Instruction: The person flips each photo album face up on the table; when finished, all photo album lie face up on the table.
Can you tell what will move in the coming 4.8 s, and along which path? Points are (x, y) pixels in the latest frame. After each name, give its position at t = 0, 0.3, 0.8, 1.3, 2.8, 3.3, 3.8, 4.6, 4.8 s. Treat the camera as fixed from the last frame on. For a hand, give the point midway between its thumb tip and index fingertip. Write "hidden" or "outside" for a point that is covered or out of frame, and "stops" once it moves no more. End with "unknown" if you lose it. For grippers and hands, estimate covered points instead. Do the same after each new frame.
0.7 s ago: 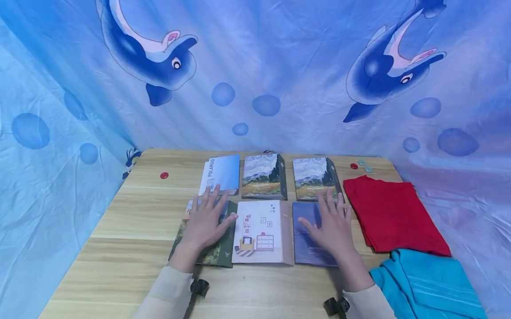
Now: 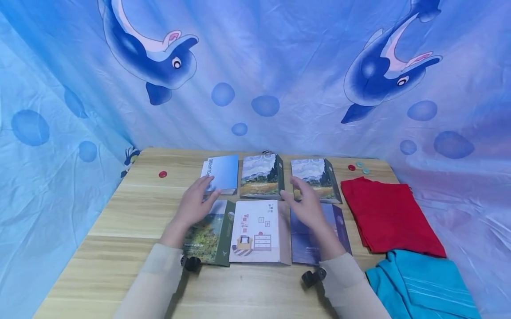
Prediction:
left hand: (212, 185) (207, 182) (210, 172) (214, 182) (206, 166) (195, 173) (215, 168) (251, 176) (253, 179)
right hand: (282, 184) (265, 177) (248, 166) (230, 179) (219, 179) (220, 181) (236, 171) (277, 167) (279, 171)

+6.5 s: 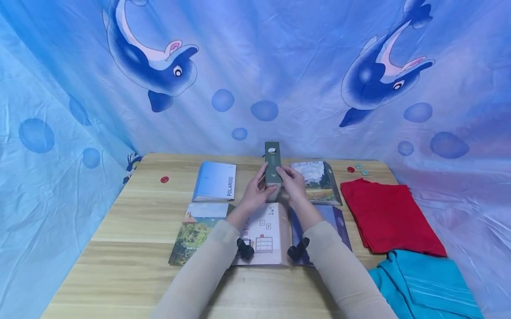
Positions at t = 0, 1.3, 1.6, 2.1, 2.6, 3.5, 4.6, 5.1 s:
wheat field painting album: (273, 170) (265, 179) stops
wheat field painting album: (315, 183) (315, 183) (315, 183) (315, 183) (315, 182) (315, 177) (308, 173) (310, 175)
left hand: (268, 174) (250, 178) (263, 174) (289, 180) (308, 189) (307, 182) (302, 167) (296, 172)
right hand: (274, 166) (274, 180) (287, 171) (318, 168) (327, 181) (330, 175) (315, 173) (320, 181)

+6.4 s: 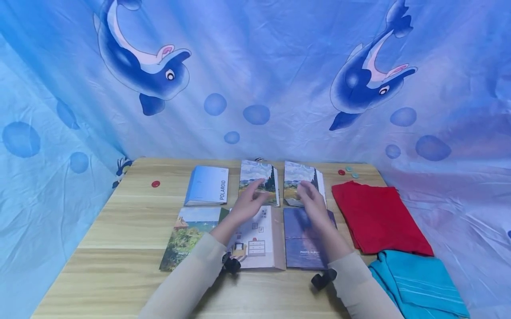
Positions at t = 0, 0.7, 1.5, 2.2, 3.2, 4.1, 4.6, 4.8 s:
green garden painting album: (194, 239) (194, 239) (194, 239) (198, 239) (203, 232) (198, 229) (199, 235) (199, 234)
left hand: (263, 185) (230, 204) (190, 230) (195, 253) (192, 244) (180, 226) (171, 229) (170, 229)
right hand: (297, 184) (268, 202) (222, 225) (212, 234) (214, 231) (204, 229) (207, 233) (208, 233)

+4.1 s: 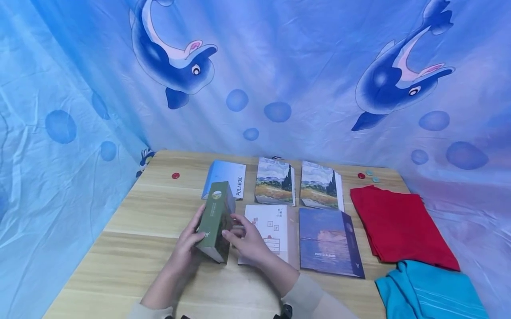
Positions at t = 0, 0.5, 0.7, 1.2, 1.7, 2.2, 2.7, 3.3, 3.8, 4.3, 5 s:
pale pink furniture illustration album: (269, 237) (269, 237) (269, 237) (269, 237) (269, 237) (269, 237) (269, 234) (285, 228) (281, 227) (271, 228) (269, 235)
left hand: (198, 219) (189, 220) (188, 220) (199, 214) (234, 218) (258, 230) (269, 248) (278, 240) (270, 221) (258, 216) (273, 222)
right hand: (221, 224) (223, 227) (224, 228) (234, 222) (268, 209) (291, 213) (287, 218) (300, 211) (290, 208) (284, 218) (298, 217)

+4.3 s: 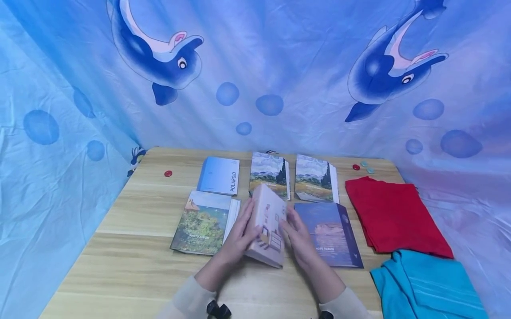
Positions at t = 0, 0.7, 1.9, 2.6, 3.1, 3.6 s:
purple seascape album: (328, 234) (328, 234) (326, 235) (339, 234) (327, 226) (322, 230)
left hand: (253, 214) (268, 218) (326, 255) (324, 250) (327, 239) (303, 228)
right hand: (279, 214) (293, 213) (337, 225) (359, 215) (338, 218) (333, 225)

